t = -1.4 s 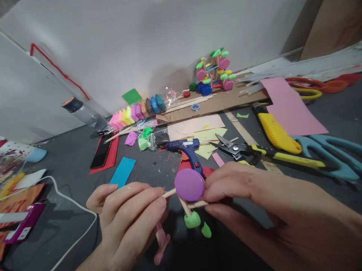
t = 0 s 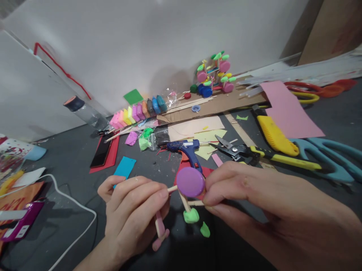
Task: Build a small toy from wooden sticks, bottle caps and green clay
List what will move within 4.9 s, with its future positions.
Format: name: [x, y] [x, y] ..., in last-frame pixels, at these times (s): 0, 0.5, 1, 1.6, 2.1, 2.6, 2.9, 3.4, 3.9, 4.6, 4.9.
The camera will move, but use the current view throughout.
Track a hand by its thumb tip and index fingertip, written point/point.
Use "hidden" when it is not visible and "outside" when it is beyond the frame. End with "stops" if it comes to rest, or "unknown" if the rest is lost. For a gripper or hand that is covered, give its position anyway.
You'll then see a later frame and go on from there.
toy scooter of sticks, bottle caps and green clay: [178, 199] [178, 200] [178, 198] [175, 196] [176, 196] [177, 197] [177, 196] [178, 197] [180, 194] [179, 189] [178, 193]
left hand: [166, 199]/[165, 192] [166, 198]/[166, 193] [166, 196]/[165, 193] [166, 188]/[166, 187] [167, 189]/[169, 190] [169, 191]/[171, 192] [167, 190]/[170, 192] [167, 190]/[171, 191] [171, 191]/[175, 191] [176, 188]/[179, 190] [176, 195]/[176, 192]
right hand: [209, 199]/[203, 212] [208, 202]/[206, 212] [205, 194]/[202, 206] [212, 186]/[200, 197] [233, 216]/[201, 204] [249, 209]/[200, 201] [246, 225]/[208, 215] [237, 219]/[205, 209] [238, 213]/[202, 208] [216, 201]/[198, 193] [202, 192]/[198, 187]

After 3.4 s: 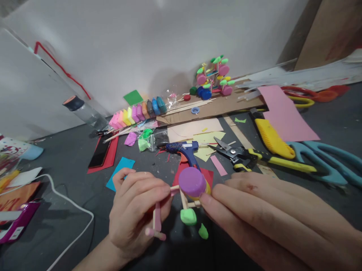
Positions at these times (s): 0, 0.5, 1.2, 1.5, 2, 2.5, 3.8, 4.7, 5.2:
toy scooter of sticks, bottle caps and green clay: [178, 198] [179, 195] [178, 190] [177, 194] [180, 198] [179, 198] [179, 195] [174, 185] [170, 178]
left hand: [167, 191]/[171, 192] [170, 192]/[174, 192] [176, 189]/[178, 192] [175, 196]/[174, 193] [180, 202]/[175, 200] [183, 200]/[176, 200] [182, 199]/[176, 199] [178, 189]/[169, 187] [174, 181]/[167, 180]
right hand: [235, 219]/[204, 210] [236, 214]/[201, 209] [215, 202]/[197, 194] [201, 193]/[197, 189] [200, 192]/[197, 196] [199, 191]/[196, 194] [198, 189]/[195, 191] [194, 217]/[188, 176] [197, 174]/[200, 170]

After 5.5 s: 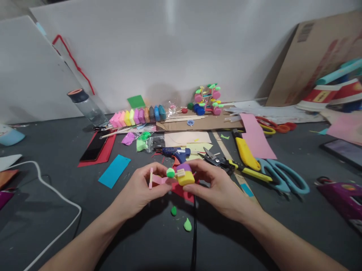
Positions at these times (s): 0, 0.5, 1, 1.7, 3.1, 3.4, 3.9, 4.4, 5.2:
toy scooter of sticks, bottle caps and green clay: [169, 179] [177, 170] [171, 167] [150, 184] [151, 191] [150, 192] [152, 191] [152, 189] [152, 185]
left hand: [175, 184]/[170, 178] [174, 181]/[166, 154] [167, 172]/[161, 154] [173, 182]/[173, 165] [181, 188]/[179, 174] [182, 190]/[180, 174] [179, 188]/[179, 171] [179, 188]/[178, 170] [177, 186]/[178, 165]
right hand: [181, 184]/[179, 172] [187, 171]/[187, 163] [186, 174]/[188, 161] [175, 184]/[175, 169] [178, 184]/[182, 183] [177, 185]/[182, 184] [177, 184]/[183, 184] [177, 184]/[182, 183] [174, 187]/[176, 177]

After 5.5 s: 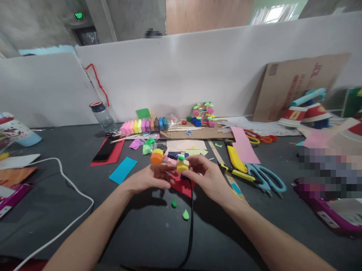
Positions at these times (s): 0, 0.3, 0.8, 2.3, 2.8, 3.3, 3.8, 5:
toy scooter of sticks, bottle caps and green clay: [170, 161] [162, 176] [181, 192] stops
left hand: [172, 189]/[178, 171] [142, 148]/[144, 149] [142, 145]/[141, 142] [211, 167]/[207, 166] [203, 152]/[198, 165] [208, 155]/[204, 163] [208, 158]/[204, 161] [204, 161]/[204, 169]
right hand: [182, 170]/[184, 163] [176, 178]/[177, 171] [178, 172]/[177, 169] [202, 155]/[197, 147] [201, 156]/[193, 153] stops

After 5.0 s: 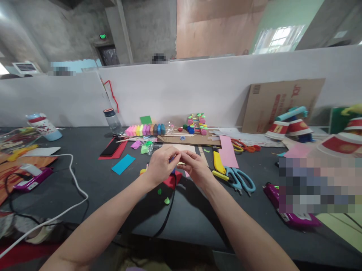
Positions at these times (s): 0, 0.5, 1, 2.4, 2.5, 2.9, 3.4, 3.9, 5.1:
left hand: [180, 155]/[180, 160] [177, 148]/[176, 147] unknown
right hand: [180, 152]/[175, 150] [179, 152]/[174, 152] [176, 155]/[174, 153] [163, 171]/[164, 168] [163, 171]/[163, 168] [162, 170]/[162, 167] [162, 170]/[162, 166] [163, 170]/[164, 164] [166, 166]/[166, 162]

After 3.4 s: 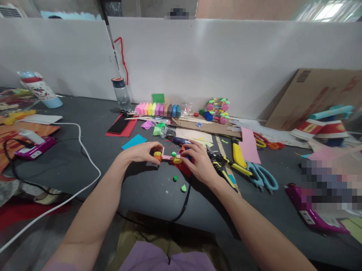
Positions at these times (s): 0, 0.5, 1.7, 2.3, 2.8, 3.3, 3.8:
left hand: [161, 162]/[164, 150] [152, 129]/[152, 129] [150, 125]/[152, 124] [148, 123]/[152, 122] [150, 126]/[153, 124] [146, 123]/[150, 116] [132, 115]/[151, 110]
right hand: [181, 156]/[181, 153] [182, 157]/[183, 151] [185, 153]/[185, 148] [186, 153]/[187, 148] [187, 153]/[187, 148] [187, 153]/[187, 147] [173, 146]/[171, 144]

